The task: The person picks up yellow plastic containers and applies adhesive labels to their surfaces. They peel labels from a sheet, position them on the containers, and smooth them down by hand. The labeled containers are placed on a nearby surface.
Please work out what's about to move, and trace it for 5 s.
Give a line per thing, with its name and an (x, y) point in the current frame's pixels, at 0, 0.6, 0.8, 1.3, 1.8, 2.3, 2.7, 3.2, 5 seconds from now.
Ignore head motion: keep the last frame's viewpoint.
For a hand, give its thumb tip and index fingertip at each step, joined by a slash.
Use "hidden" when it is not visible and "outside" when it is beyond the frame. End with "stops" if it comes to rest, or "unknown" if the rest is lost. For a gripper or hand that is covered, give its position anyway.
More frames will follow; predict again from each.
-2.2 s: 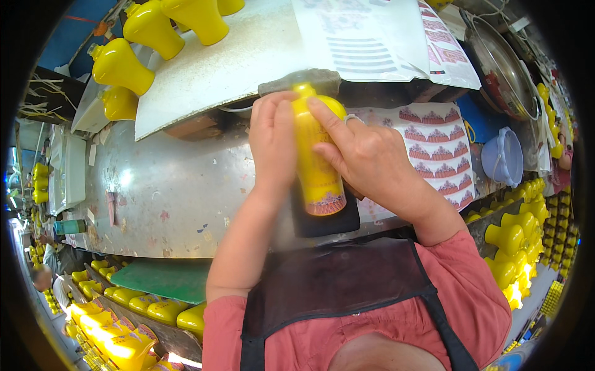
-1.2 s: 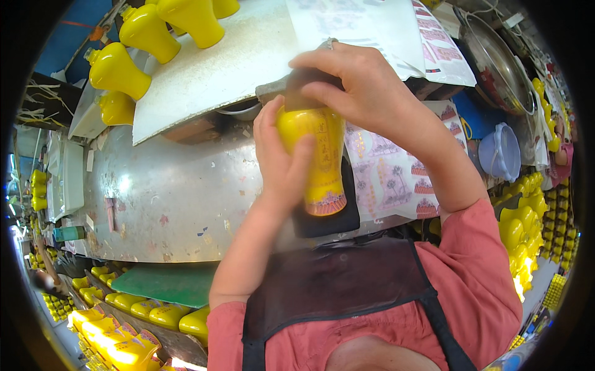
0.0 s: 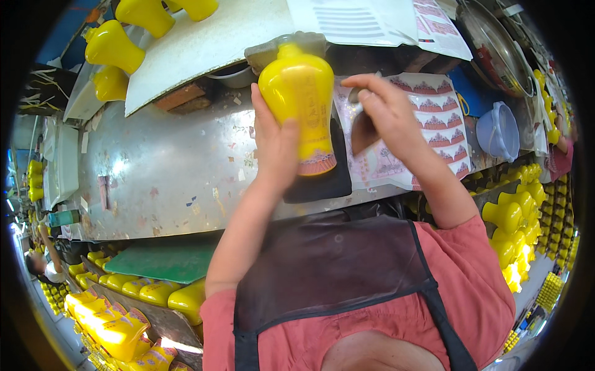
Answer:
yellow vase-shaped bottle with red decals: (302, 109) (298, 105) (298, 106) (289, 109) (293, 104) (307, 101) (305, 103) stops
flat brown scraper card: (363, 133) (343, 171) (346, 166) (341, 171) (344, 164) (349, 169) (350, 166) (348, 171) (313, 119)
left hand: (291, 115)/(252, 81) (301, 127)/(267, 88) (286, 113)/(269, 90) (261, 122)/(272, 106) (250, 121)/(266, 100) (303, 127)/(298, 99) (292, 123)/(282, 89) (289, 114)/(263, 91) (245, 104)/(258, 77)
right hand: (356, 91)/(345, 83) (314, 127)/(332, 81) (312, 122)/(332, 75) (310, 129)/(324, 77) (326, 116)/(326, 79) (322, 120)/(337, 77) (320, 119)/(337, 78) (316, 138)/(332, 81) (331, 141)/(315, 125)

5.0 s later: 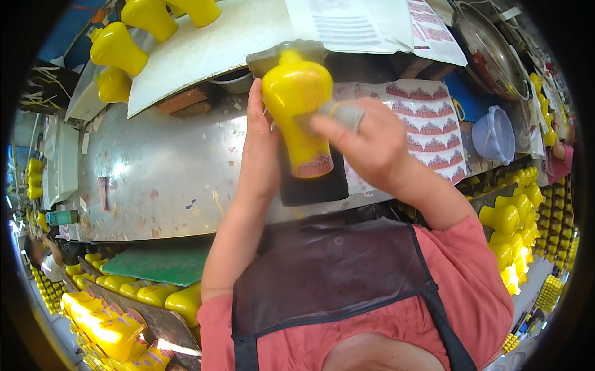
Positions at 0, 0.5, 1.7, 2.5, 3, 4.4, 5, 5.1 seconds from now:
flat brown scraper card: (311, 123) (308, 169) (307, 62) (291, 85) hidden (318, 75) (289, 75) (292, 56)
left hand: (246, 108)/(258, 83) (275, 94)/(266, 78) (271, 72)/(280, 68) (267, 70)/(275, 66) (257, 72)/(272, 66) (298, 108)/(257, 77) (320, 122)/(261, 75) (319, 122)/(260, 77)
right hand: (328, 145)/(313, 129) (328, 161)/(318, 151) (311, 49)/(304, 36) (321, 94)/(298, 86) (312, 178)/(298, 169) (330, 82)/(326, 61) (294, 57)/(284, 48) (292, 45)/(289, 40)

